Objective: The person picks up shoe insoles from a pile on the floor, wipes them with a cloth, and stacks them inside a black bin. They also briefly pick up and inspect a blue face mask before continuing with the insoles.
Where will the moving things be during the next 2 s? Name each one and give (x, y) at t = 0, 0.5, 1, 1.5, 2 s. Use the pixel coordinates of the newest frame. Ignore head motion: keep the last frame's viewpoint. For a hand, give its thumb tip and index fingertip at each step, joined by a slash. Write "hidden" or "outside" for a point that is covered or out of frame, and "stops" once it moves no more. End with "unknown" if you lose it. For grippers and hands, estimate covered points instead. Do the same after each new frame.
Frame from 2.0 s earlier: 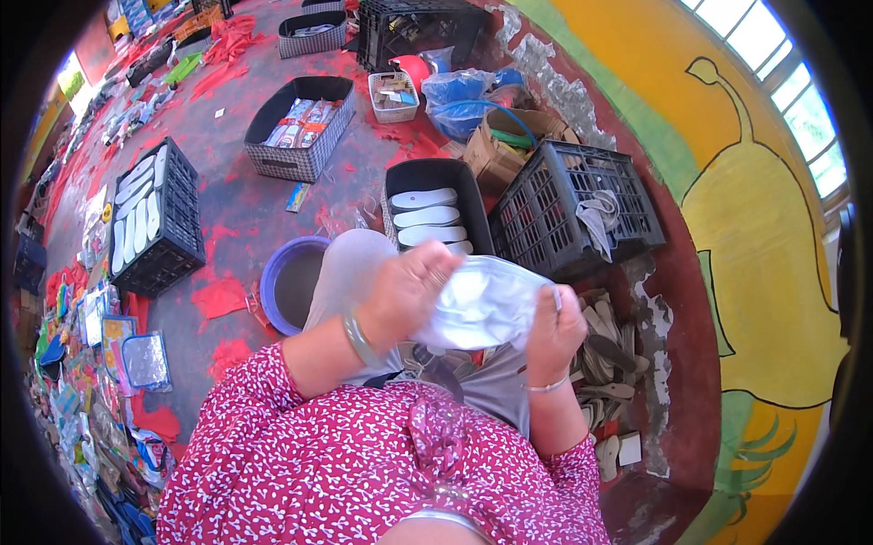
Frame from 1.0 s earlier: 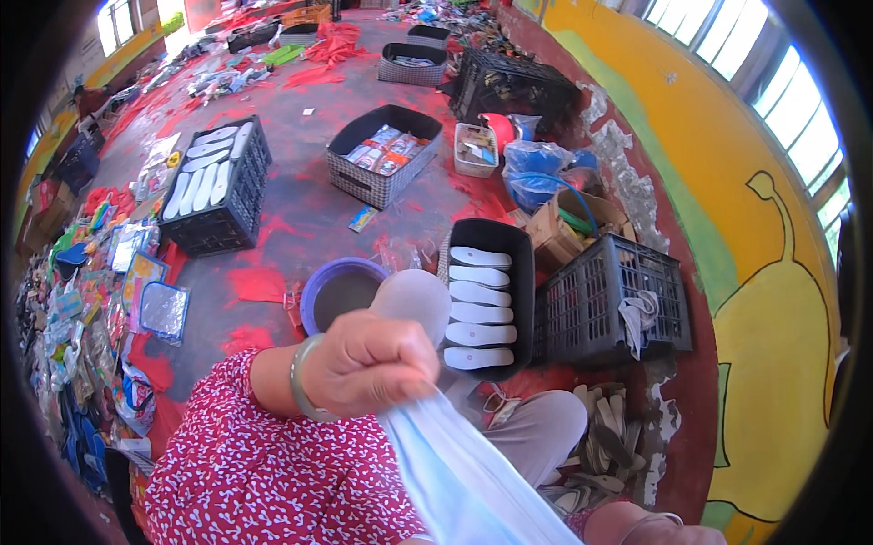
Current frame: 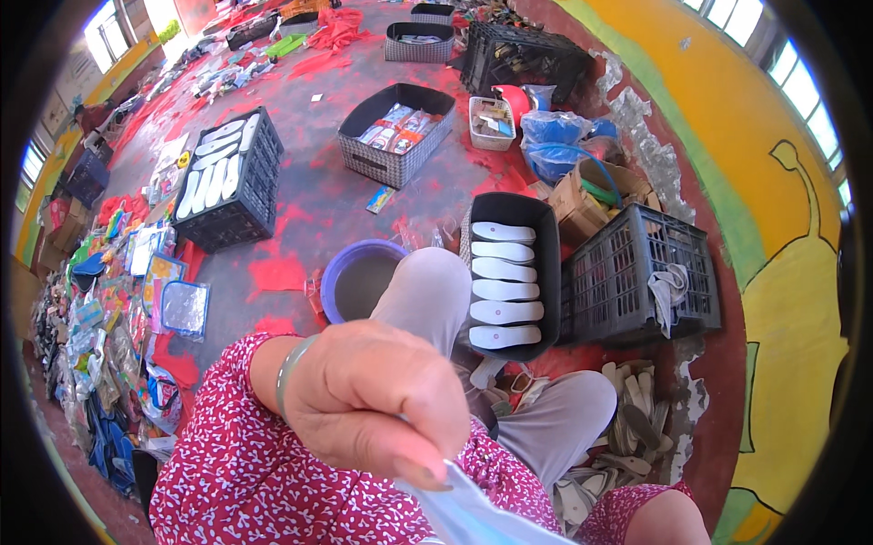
light blue face mask: (480, 520) (420, 525) (436, 531) hidden hidden
left hand: (408, 482)/(440, 455) outside/(380, 532) outside/(411, 519) outside (417, 520)/(450, 492)
right hand: (593, 426)/(607, 402) outside outside outside (532, 504)/(538, 489)

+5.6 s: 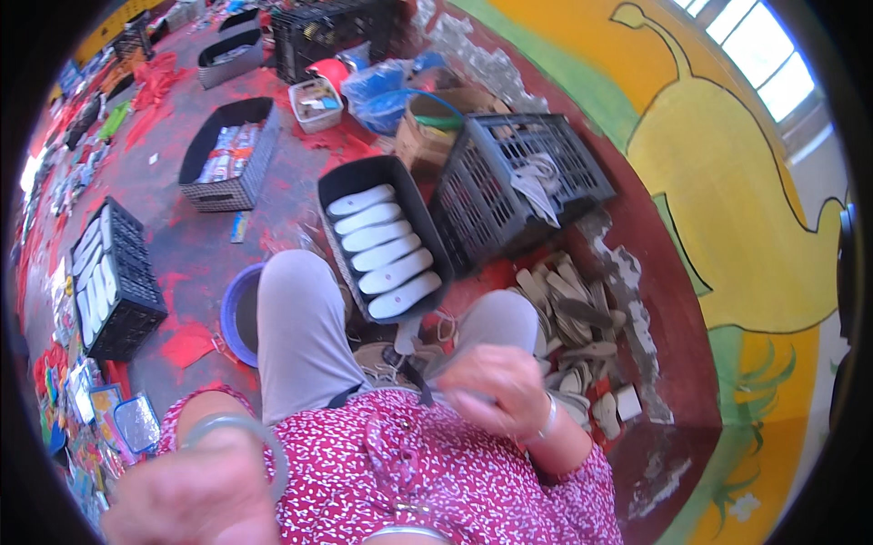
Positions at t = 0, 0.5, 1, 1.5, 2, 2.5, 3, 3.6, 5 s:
stack of white insoles: hidden hidden hidden hidden (529, 360) (529, 360) (511, 365) (540, 365) (415, 322)
left hand: outside outside outside outside outside (563, 514)/(566, 513) (490, 319)/(494, 309) (473, 314)/(473, 314) (432, 313)/(440, 317)
right hand: (452, 392)/(451, 387) outside outside (548, 519)/outside (591, 540)/(580, 542) (584, 344)/(577, 343) (498, 386)/(515, 392) (541, 376)/(546, 378) (473, 285)/(475, 276)

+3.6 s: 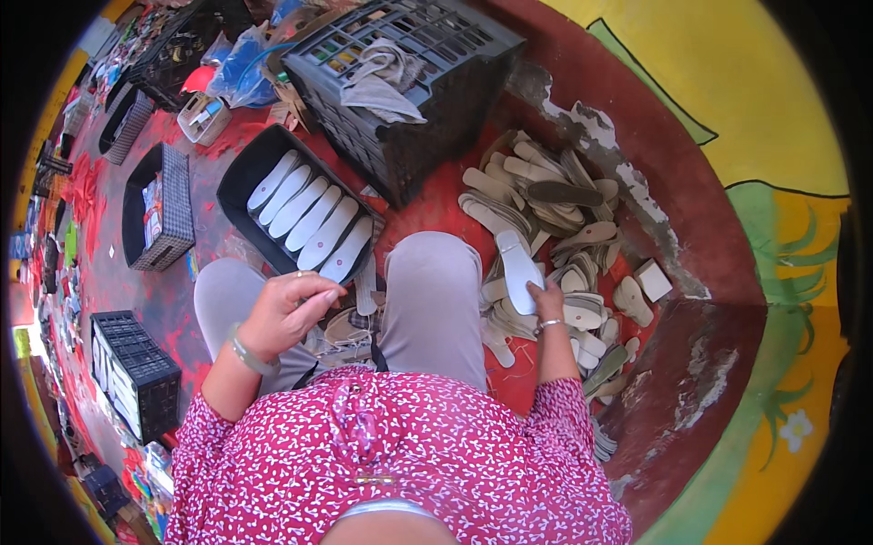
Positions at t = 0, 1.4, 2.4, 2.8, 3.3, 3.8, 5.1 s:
stack of white insoles: (520, 271) (299, 318) (328, 318) (326, 320) (331, 325) (342, 322) (305, 326)
left hand: (332, 296)/(338, 293) (301, 307)/(325, 299) (330, 341)/(325, 295) (329, 345)/(324, 296) (337, 351)/(330, 297) (341, 350)/(330, 298) (305, 304)/(336, 314)
right hand: (525, 284)/(535, 281) (340, 249)/(337, 238) (372, 268)/(361, 266) (357, 275)/(363, 267) (389, 251)/(399, 244) (375, 270)/(381, 262) (314, 240)/(310, 223)

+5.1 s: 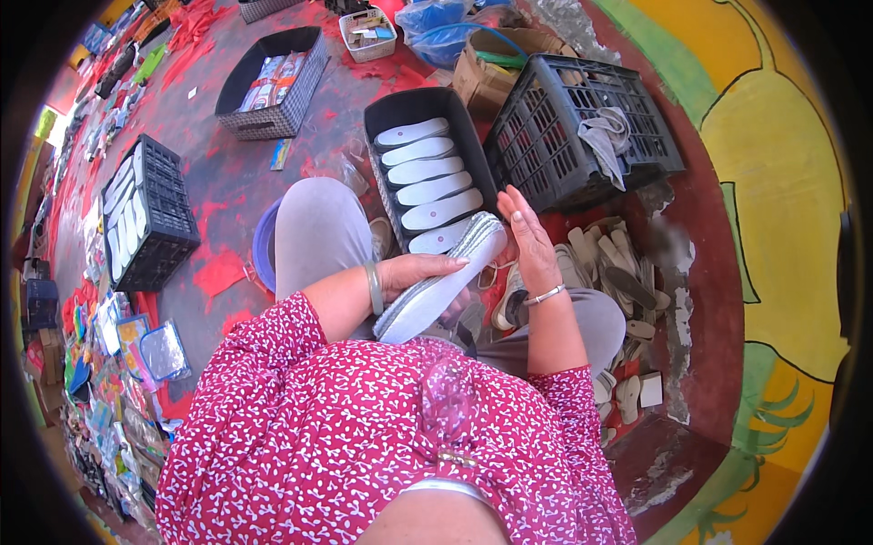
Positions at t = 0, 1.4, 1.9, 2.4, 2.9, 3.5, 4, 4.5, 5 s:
stack of white insoles: (439, 279) (424, 194) (425, 195) (422, 196) (459, 248) (462, 251) (462, 250) (458, 251) (458, 240)
left hand: (462, 261)/(469, 284) (435, 170)/(436, 181) (436, 171)/(436, 185) (432, 172)/(433, 182) (485, 245)/(487, 231) (486, 242)/(489, 235) (486, 236)/(490, 238) (481, 221)/(487, 232) (463, 206)/(484, 227)
right hand: (509, 217)/(498, 199) (439, 248)/(441, 218) (441, 249)/(438, 221) (445, 242)/(445, 217) (483, 219)/(481, 210) (485, 215)/(484, 212) (487, 213)/(487, 214) (494, 211)/(490, 213) (501, 211)/(497, 203)

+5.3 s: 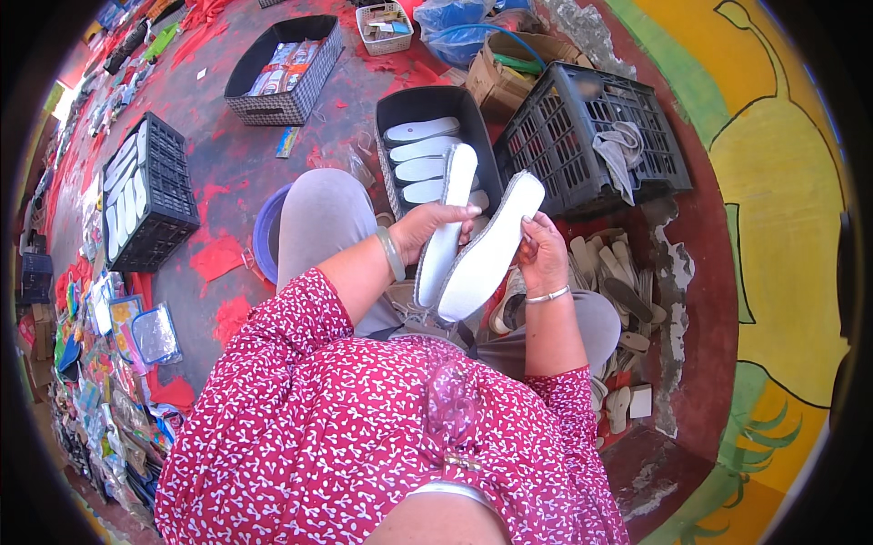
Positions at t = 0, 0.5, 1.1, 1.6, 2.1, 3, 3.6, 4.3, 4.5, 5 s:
stack of white insoles: (447, 225) (461, 227) (431, 216) (442, 213) (477, 232) (451, 264) (367, 96) (378, 96) (389, 101) (401, 102)
single white insole: (494, 248) (484, 252) (461, 212) (475, 206) (470, 240) (461, 294) (529, 189) (447, 236) (454, 240) (455, 241)
left hand: (473, 213)/(478, 219) (478, 241)/(483, 233) (453, 204)/(461, 204) (463, 210)/(469, 202) (465, 241)/(467, 223) (459, 284)/(464, 284) (366, 55)/(388, 56) (368, 55)/(383, 56) (383, 55)/(397, 58) (402, 60)/(413, 64)
right hand: (525, 217)/(524, 211) (532, 210)/(531, 197) (481, 225)/(468, 216) (487, 234)/(483, 226) (524, 240)/(527, 209) (488, 307)/(480, 266) (550, 226)/(562, 183) (454, 236)/(452, 231) (456, 238)/(455, 234) (457, 242)/(457, 237)

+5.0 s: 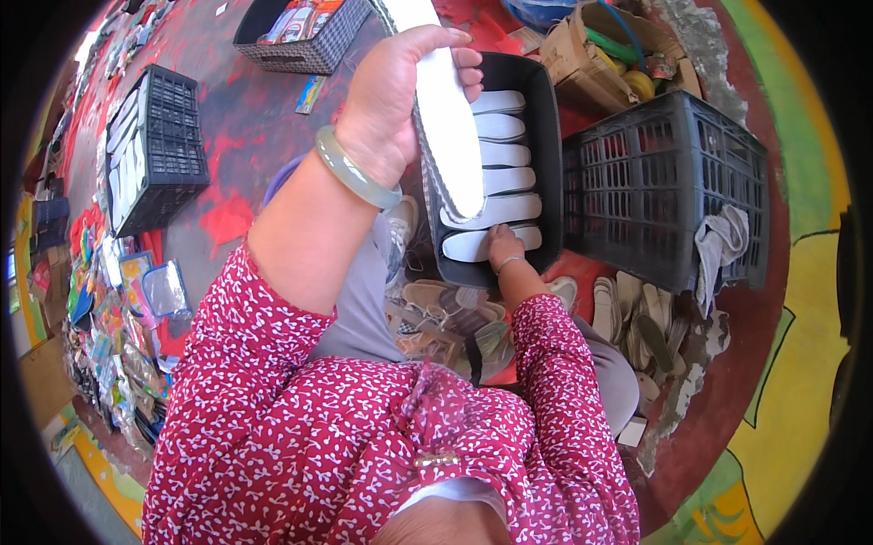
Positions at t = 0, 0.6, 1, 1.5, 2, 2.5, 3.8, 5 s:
stack of white insoles: (442, 106) (537, 133) (567, 190) (563, 197) (580, 170) (586, 125) (587, 154) hidden
grey cloth: (720, 247) (720, 247) (720, 247) (720, 247) (720, 247) (720, 247) (720, 247) (653, 247)
left hand: (450, 38)/(470, 41) (566, 118)/(586, 104) (528, 38)/(556, 38) (544, 38)/(554, 56) (618, 193)/(614, 148) (569, 160)/(576, 140) (605, 170)/(616, 144) (611, 237)/(647, 209)
right hand: (495, 240)/(495, 233) (572, 233)/(541, 209) (601, 266)/(581, 240) (604, 247)/(580, 223) (625, 245)/(613, 213) (613, 237)/(626, 208) (553, 225)/(615, 181) (647, 246)/(672, 233)

